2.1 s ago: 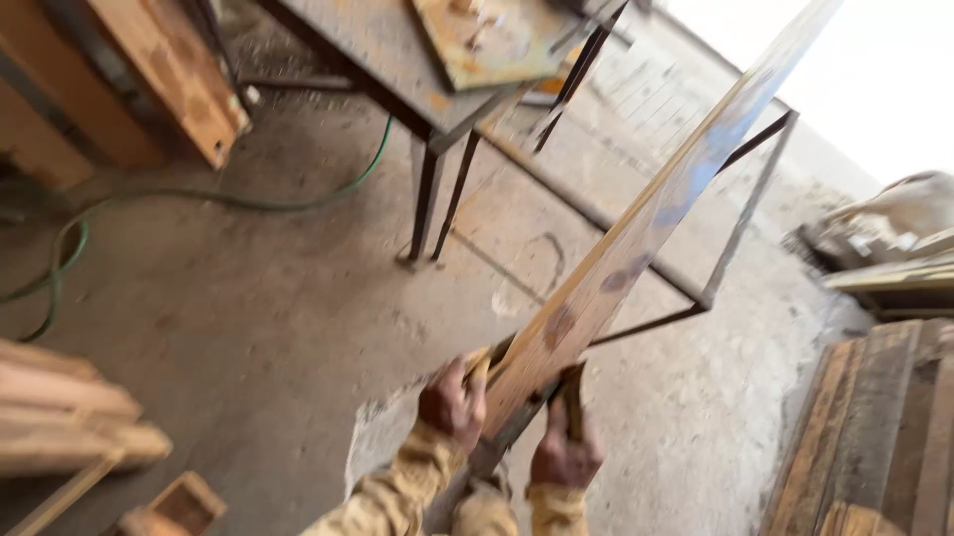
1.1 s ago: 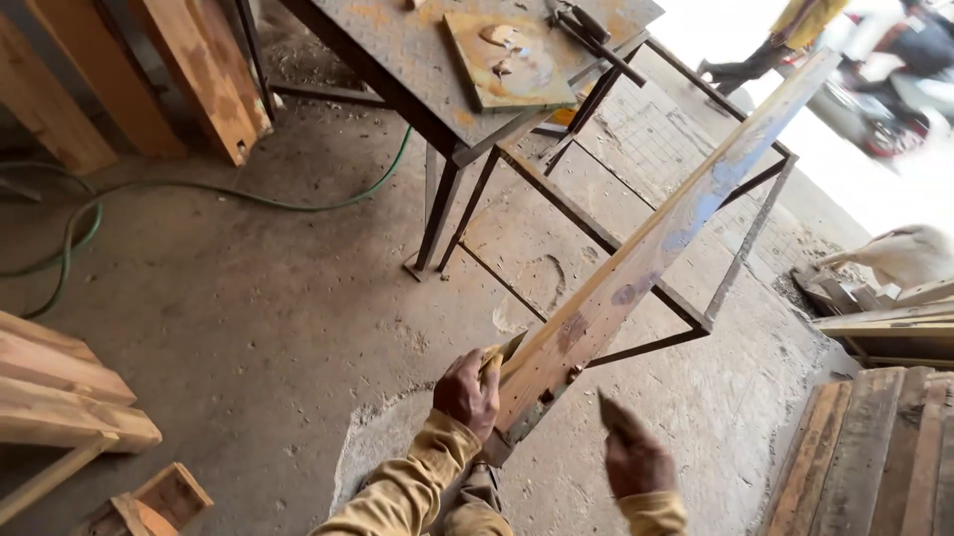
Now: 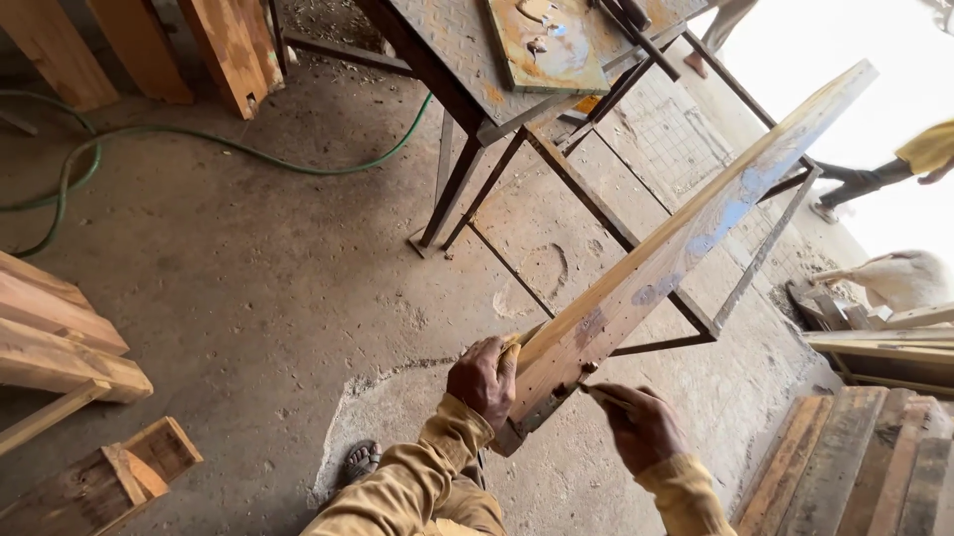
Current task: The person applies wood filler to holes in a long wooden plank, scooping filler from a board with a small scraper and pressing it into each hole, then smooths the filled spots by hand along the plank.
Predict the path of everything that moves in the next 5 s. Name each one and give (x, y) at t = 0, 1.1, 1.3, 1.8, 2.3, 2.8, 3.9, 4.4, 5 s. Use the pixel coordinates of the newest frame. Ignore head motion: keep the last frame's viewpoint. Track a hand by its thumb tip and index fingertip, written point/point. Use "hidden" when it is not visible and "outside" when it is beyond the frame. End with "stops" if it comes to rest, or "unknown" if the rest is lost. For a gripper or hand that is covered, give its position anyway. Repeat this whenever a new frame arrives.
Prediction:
long wooden plank with filler patches: (678, 250) (686, 260) (677, 259) (689, 274) (681, 251) (670, 253) (667, 255) (705, 257) (692, 270)
dark rectangular metal scraper: (605, 396) (586, 385) (612, 377) (580, 389) (605, 360) (573, 371) (575, 364) (647, 380) (605, 398)
left hand: (512, 348)/(510, 340) (515, 347)/(512, 338) (506, 348)/(505, 339) (502, 361)/(503, 351) (507, 350)/(507, 340) (505, 347)/(504, 339) (506, 349)/(504, 338) (517, 342)/(515, 335) (518, 329)/(509, 325)
right hand: (604, 404)/(594, 393) (601, 417)/(577, 390) (618, 386)/(602, 372) (607, 393)/(574, 385) (614, 374)/(599, 358) (585, 390)/(572, 370) (582, 365)/(568, 357) (645, 386)/(637, 367) (598, 402)/(607, 384)

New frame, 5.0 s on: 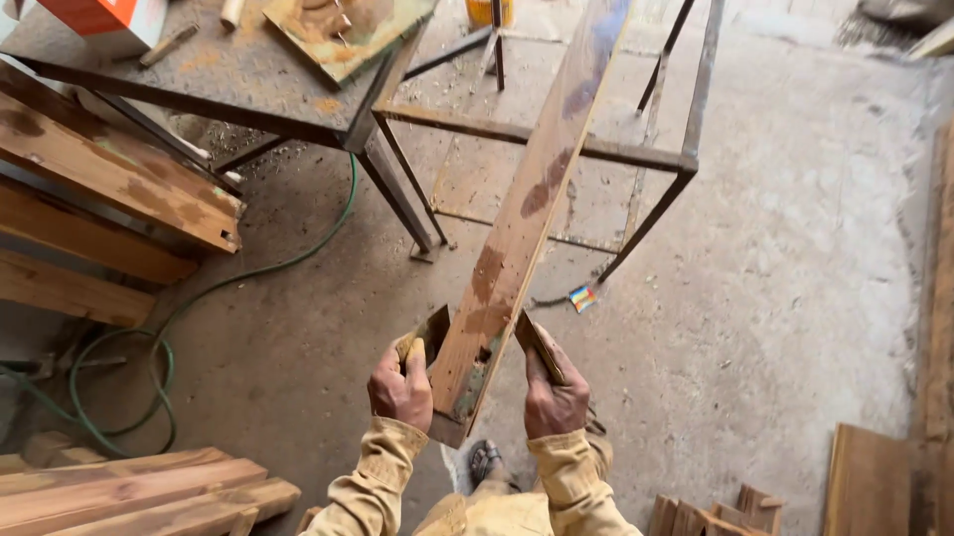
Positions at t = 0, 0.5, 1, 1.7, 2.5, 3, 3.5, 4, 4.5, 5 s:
long wooden plank with filler patches: (549, 156) (550, 157) (548, 163) (551, 158) (551, 150) (545, 146) (539, 152) (538, 153) (538, 155) (502, 174)
dark rectangular metal scraper: (537, 345) (517, 351) (524, 354) (542, 331) (535, 343) (550, 340) (540, 327) (545, 302) (561, 299) (527, 299)
left hand: (417, 344)/(417, 339) (417, 335)/(421, 337) (417, 335)/(419, 333) (413, 334)/(417, 334) (415, 330)/(418, 342) (411, 333)/(413, 332) (408, 333)/(416, 336) (408, 334)/(414, 335) (408, 336)/(418, 332) (423, 341)/(437, 336)
right hand: (531, 354)/(533, 330) (510, 355)/(519, 327) (518, 361)/(511, 332) (542, 335)/(530, 308) (531, 356)/(509, 333) (554, 347)/(548, 332) (545, 313)/(542, 317) (551, 285)/(550, 289) (564, 305)/(559, 292) (513, 307)/(508, 311)

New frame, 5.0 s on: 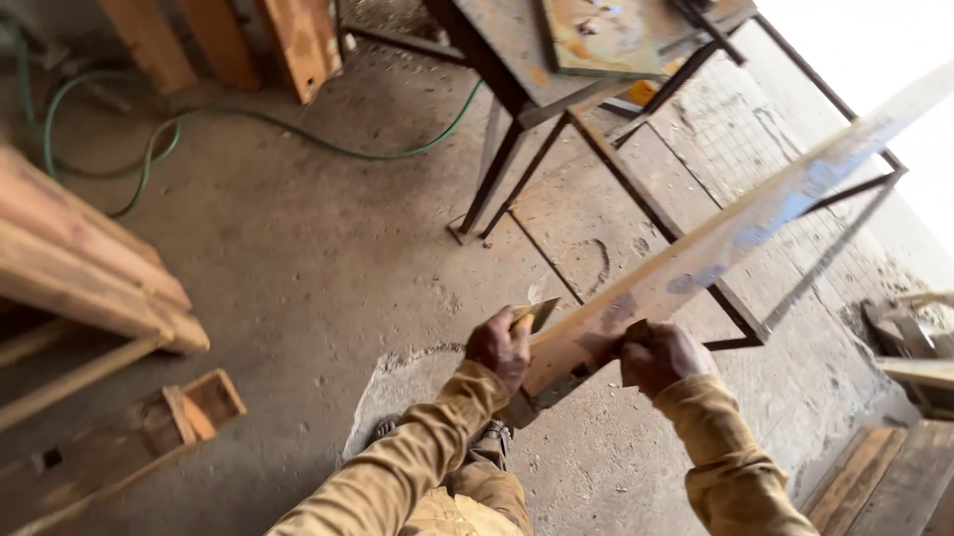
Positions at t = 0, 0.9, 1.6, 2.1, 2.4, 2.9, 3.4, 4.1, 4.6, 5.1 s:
long wooden plank with filler patches: (715, 250) (717, 241) (723, 249) (724, 248) (722, 245) (718, 242) (733, 241) (721, 239) (728, 240) (728, 231)
dark rectangular metal scraper: (637, 350) (680, 353) (623, 402) (605, 403) (593, 407) (572, 410) (643, 417) (621, 376) (613, 382) (630, 386)
right hand: (622, 347)/(607, 347) (693, 350)/(687, 347) (619, 406)/(616, 407) (591, 407)/(592, 404) (578, 407)/(589, 399) (568, 408)/(585, 389) (640, 431)/(637, 402) (627, 384)/(609, 369) (612, 390)/(589, 371) (627, 390)/(619, 365)

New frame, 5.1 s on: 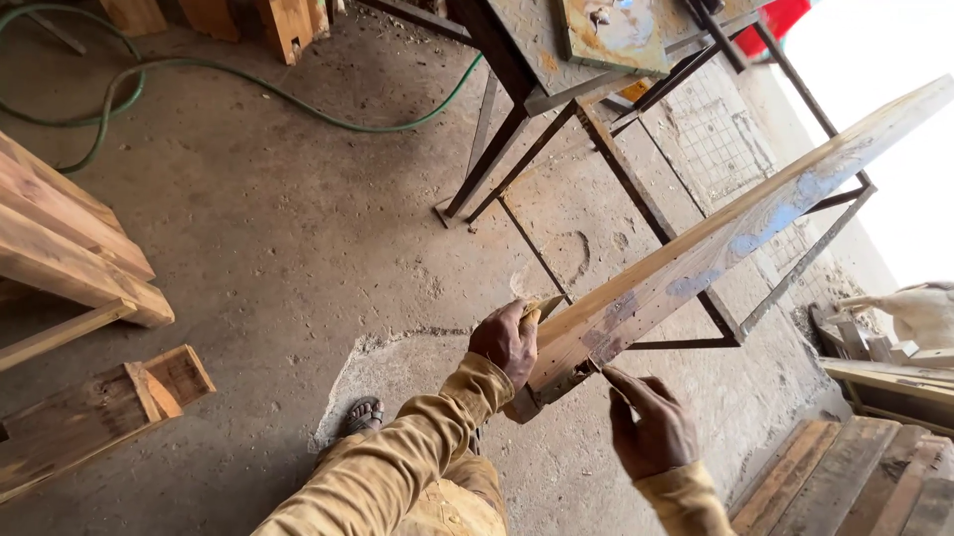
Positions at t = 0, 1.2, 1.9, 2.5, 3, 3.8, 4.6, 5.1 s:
long wooden plank with filler patches: (723, 246) (710, 244) (708, 237) (711, 236) (693, 246) (693, 238) stops
dark rectangular metal scraper: (617, 387) (603, 388) (588, 385) (600, 391) (596, 372) (585, 368) (593, 386) (619, 402)
right hand: (614, 391)/(607, 367) (617, 404)/(584, 391) (610, 410)/(583, 394) (608, 410)/(578, 377) (613, 390)/(576, 368) (600, 385)/(574, 359) (615, 406)/(591, 409) (621, 385)/(625, 381)

